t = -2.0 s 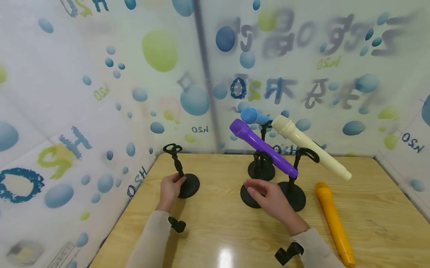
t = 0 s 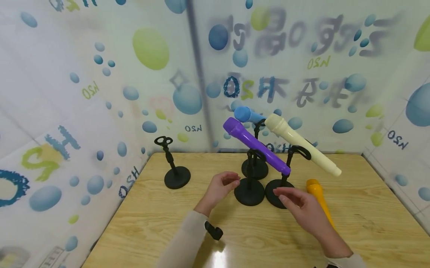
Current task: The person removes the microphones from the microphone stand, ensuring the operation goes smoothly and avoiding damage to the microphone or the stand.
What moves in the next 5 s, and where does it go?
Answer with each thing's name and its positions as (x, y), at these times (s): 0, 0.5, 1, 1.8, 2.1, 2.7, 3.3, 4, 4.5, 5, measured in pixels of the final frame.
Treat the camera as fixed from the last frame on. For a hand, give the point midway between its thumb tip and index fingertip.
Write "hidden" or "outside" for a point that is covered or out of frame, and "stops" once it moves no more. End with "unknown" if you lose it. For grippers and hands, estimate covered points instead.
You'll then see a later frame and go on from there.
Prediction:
black microphone stand: (250, 176) (250, 176) (250, 179) (249, 195) (251, 202) (252, 211) (253, 214) stops
purple microphone: (256, 145) (256, 145) (255, 149) (255, 163) (257, 171) (257, 178) (258, 182) stops
left hand: (235, 179) (251, 179) (251, 184) (253, 201) (255, 210) (257, 219) stops
right hand: (274, 193) (277, 196) (277, 198) (286, 196) (288, 194) (278, 186) (255, 178) (241, 179) (239, 178) (237, 179)

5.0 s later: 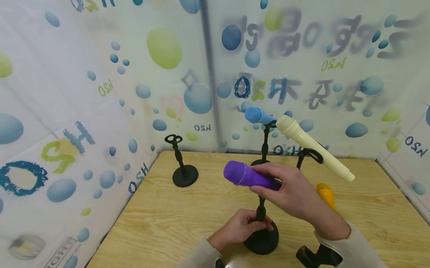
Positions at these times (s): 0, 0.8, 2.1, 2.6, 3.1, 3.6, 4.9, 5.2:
purple microphone: (267, 183) (262, 181) (257, 179) (255, 177) (250, 175) (246, 173) (239, 169) (236, 168)
right hand: (247, 179) (242, 177) (236, 176) (234, 175) (231, 172) (226, 170) (218, 166) (216, 165)

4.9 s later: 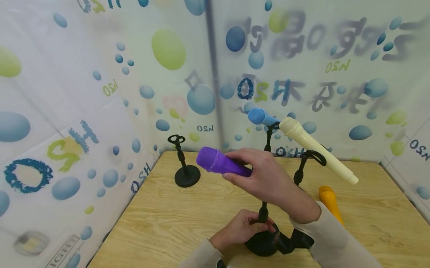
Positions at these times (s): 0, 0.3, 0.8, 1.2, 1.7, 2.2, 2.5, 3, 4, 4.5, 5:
purple microphone: (242, 170) (239, 168) (233, 165) (231, 162) (234, 162) (248, 164) (260, 166) (280, 174) (314, 189) (325, 204) (328, 210)
right hand: (221, 167) (219, 165) (213, 162) (210, 159) (213, 158) (226, 160) (238, 160) (257, 165) (294, 172) (306, 185) (310, 191)

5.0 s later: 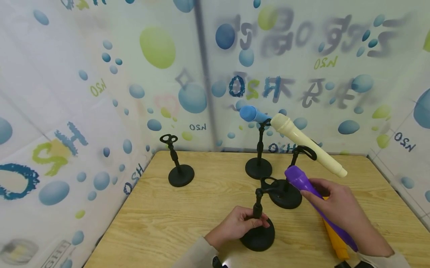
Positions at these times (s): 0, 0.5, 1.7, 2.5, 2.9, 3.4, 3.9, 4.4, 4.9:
purple microphone: (319, 204) (329, 210) (343, 216) stops
right hand: (301, 186) (314, 189) (335, 195) (336, 195) (335, 197) (338, 198) (342, 196) (313, 201) (292, 201)

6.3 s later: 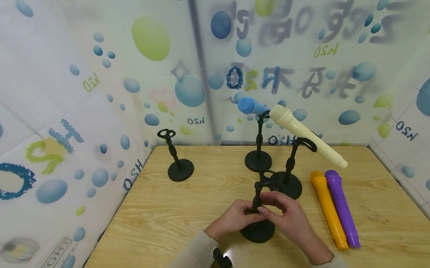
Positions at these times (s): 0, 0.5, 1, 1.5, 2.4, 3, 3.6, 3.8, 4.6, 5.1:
right hand: (255, 202) (251, 201) (251, 201) (251, 201) (251, 200) (250, 200) (248, 200) (247, 199) (264, 176) (260, 176)

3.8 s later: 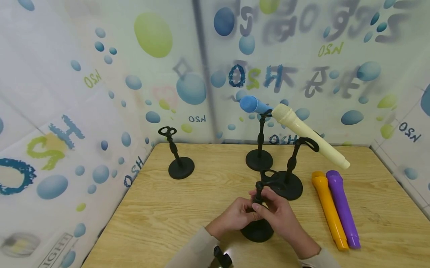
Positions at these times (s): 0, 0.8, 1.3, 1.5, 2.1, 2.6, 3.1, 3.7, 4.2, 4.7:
black microphone stand: (257, 205) (258, 205) (257, 205) (257, 205) (257, 207) (256, 207) (247, 205) (234, 196) (222, 182) (212, 169)
left hand: (261, 215) (263, 215) (264, 215) (264, 215) (263, 216) (262, 216) (251, 214) (237, 204) (225, 189) (213, 174)
right hand: (247, 198) (266, 176) (261, 175) (261, 178) (261, 184) (267, 184) (272, 183) (255, 187) (245, 192) (241, 197)

